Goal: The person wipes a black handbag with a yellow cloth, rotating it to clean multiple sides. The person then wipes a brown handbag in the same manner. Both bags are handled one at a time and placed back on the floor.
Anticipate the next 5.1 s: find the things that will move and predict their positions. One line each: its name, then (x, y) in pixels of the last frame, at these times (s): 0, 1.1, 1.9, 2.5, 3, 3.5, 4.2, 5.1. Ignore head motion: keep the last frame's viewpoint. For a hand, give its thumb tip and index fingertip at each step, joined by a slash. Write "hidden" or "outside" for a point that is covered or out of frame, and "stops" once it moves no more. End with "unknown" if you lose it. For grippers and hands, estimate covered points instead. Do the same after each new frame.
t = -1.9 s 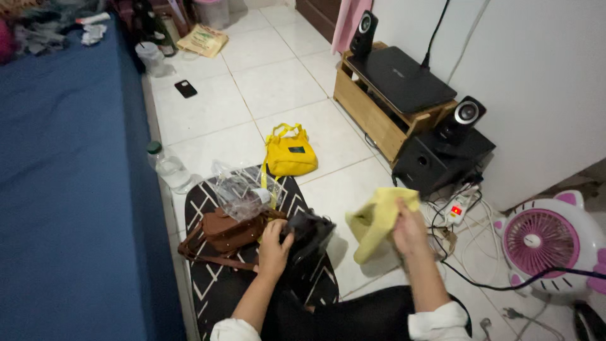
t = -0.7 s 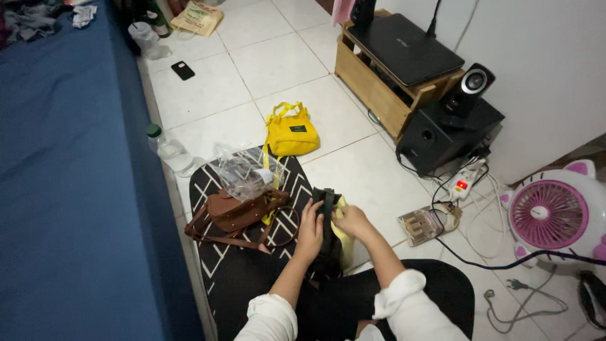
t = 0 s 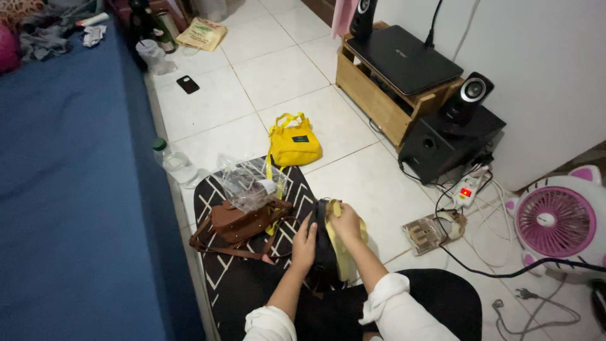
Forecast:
yellow cleaning cloth: (339, 232) (350, 225) (336, 237) (370, 235) (360, 228) (345, 235) stops
left hand: (315, 225)/(312, 214) (311, 221)/(309, 210) (316, 222)/(318, 214) (306, 229)/(309, 220) (309, 228)/(311, 222) (311, 228)/(314, 221) (309, 226)/(313, 220) (305, 213)/(304, 213)
right hand: (329, 212)/(338, 207) (355, 202)/(361, 193) (335, 250)/(330, 239) (404, 216)/(387, 209) (350, 227)/(353, 216) (339, 244)/(336, 231) (349, 230)/(346, 223) (352, 224)/(350, 216)

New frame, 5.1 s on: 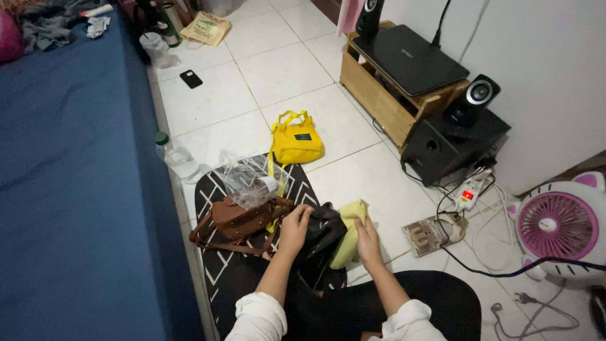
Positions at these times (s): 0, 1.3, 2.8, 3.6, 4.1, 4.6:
yellow cleaning cloth: (350, 227) (359, 220) (350, 219) (345, 219) stops
left hand: (311, 208)/(310, 208) (325, 232)/(322, 215) stops
right hand: (358, 220)/(355, 213) (347, 224)/(352, 212) (339, 226)/(344, 218) (336, 228)/(340, 219) (334, 226)/(339, 217) (335, 230)/(333, 223)

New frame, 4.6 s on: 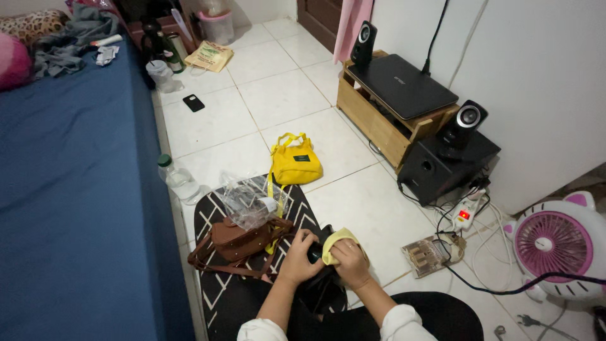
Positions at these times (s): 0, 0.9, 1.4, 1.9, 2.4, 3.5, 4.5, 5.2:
yellow cleaning cloth: (337, 242) (340, 243) (346, 239) (338, 243) (350, 243) (344, 237) (362, 247) (354, 251)
right hand: (332, 255)/(330, 248) (335, 254)/(334, 247) (335, 248)/(340, 239) (331, 255)/(330, 249) (337, 249)/(344, 238) (335, 245)/(338, 235) (367, 229)/(366, 228) (344, 244)/(345, 249)

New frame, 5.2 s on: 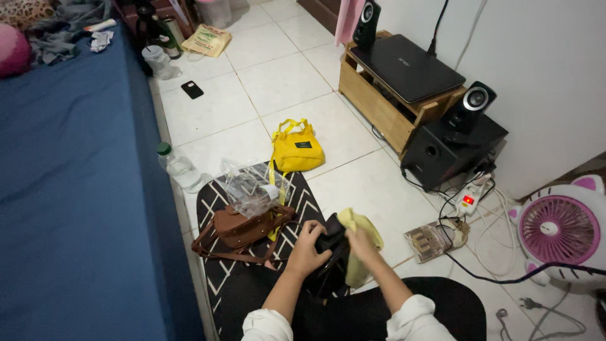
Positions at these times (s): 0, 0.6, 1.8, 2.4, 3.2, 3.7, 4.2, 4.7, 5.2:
yellow cleaning cloth: (358, 237) (349, 226) (368, 241) (352, 230) (350, 226) (351, 223) (356, 233) (348, 244) (342, 240)
left hand: (327, 251)/(323, 232) (326, 250)/(322, 231) (322, 244)/(312, 226) (324, 244)/(313, 227) (326, 247)/(315, 230) (323, 243)/(312, 225) (316, 225)/(312, 222) (325, 227)/(323, 220) (333, 247)/(333, 233)
right hand: (347, 230)/(349, 235) (339, 248)/(337, 228) (384, 227)/(372, 223) (339, 239)/(350, 228) (337, 238)/(346, 222) (342, 233)/(347, 224) (350, 233)/(351, 228) (348, 242)/(346, 238) (344, 228)/(337, 223)

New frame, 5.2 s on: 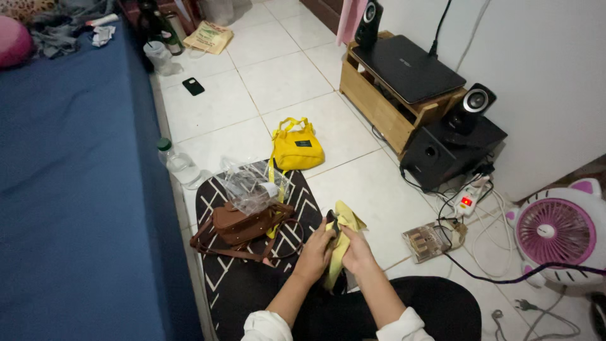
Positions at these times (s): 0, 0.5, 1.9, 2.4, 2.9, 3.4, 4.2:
yellow cleaning cloth: (342, 237) (345, 240) (323, 215) (325, 216) (334, 214) (338, 219) (334, 227)
black handbag: (329, 242) (334, 237) (315, 248) (319, 258) (324, 249) stops
left hand: (332, 243)/(332, 229) (340, 240)/(335, 219) (309, 214)/(314, 201) (311, 219)/(313, 202) (316, 230)/(309, 217) (310, 231)/(310, 213) (314, 230)/(312, 221)
right hand: (343, 225)/(337, 219) (347, 217)/(341, 214) (323, 254)/(317, 242) (320, 241)/(323, 231) (329, 218)/(326, 213) (322, 233)/(323, 230) (327, 220)/(325, 216)

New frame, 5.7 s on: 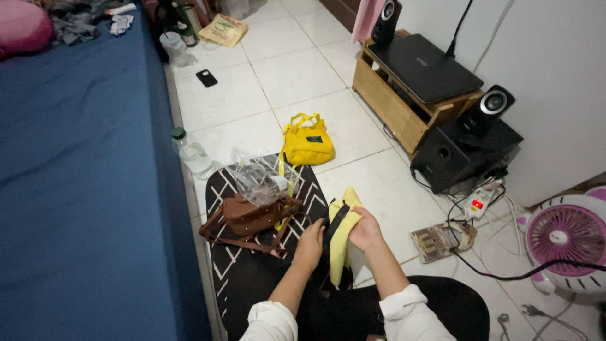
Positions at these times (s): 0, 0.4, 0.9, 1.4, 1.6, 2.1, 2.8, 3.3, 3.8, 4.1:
yellow cleaning cloth: (342, 229) (346, 221) (368, 203) (339, 213) (340, 213) (347, 199) (358, 228) (343, 206) (334, 227) (340, 220)
black handbag: (328, 246) (328, 245) (330, 232) (322, 268) (330, 263) (329, 246) (329, 242) (328, 251) (320, 263) (323, 253)
right hand: (355, 207)/(343, 205) (343, 232)/(339, 220) (380, 207)/(372, 201) (328, 261)/(321, 245) (345, 237)/(334, 232) (348, 206)/(344, 202) (383, 212)/(368, 206) (331, 216)/(343, 201) (327, 242)/(325, 237) (333, 213)/(343, 201)

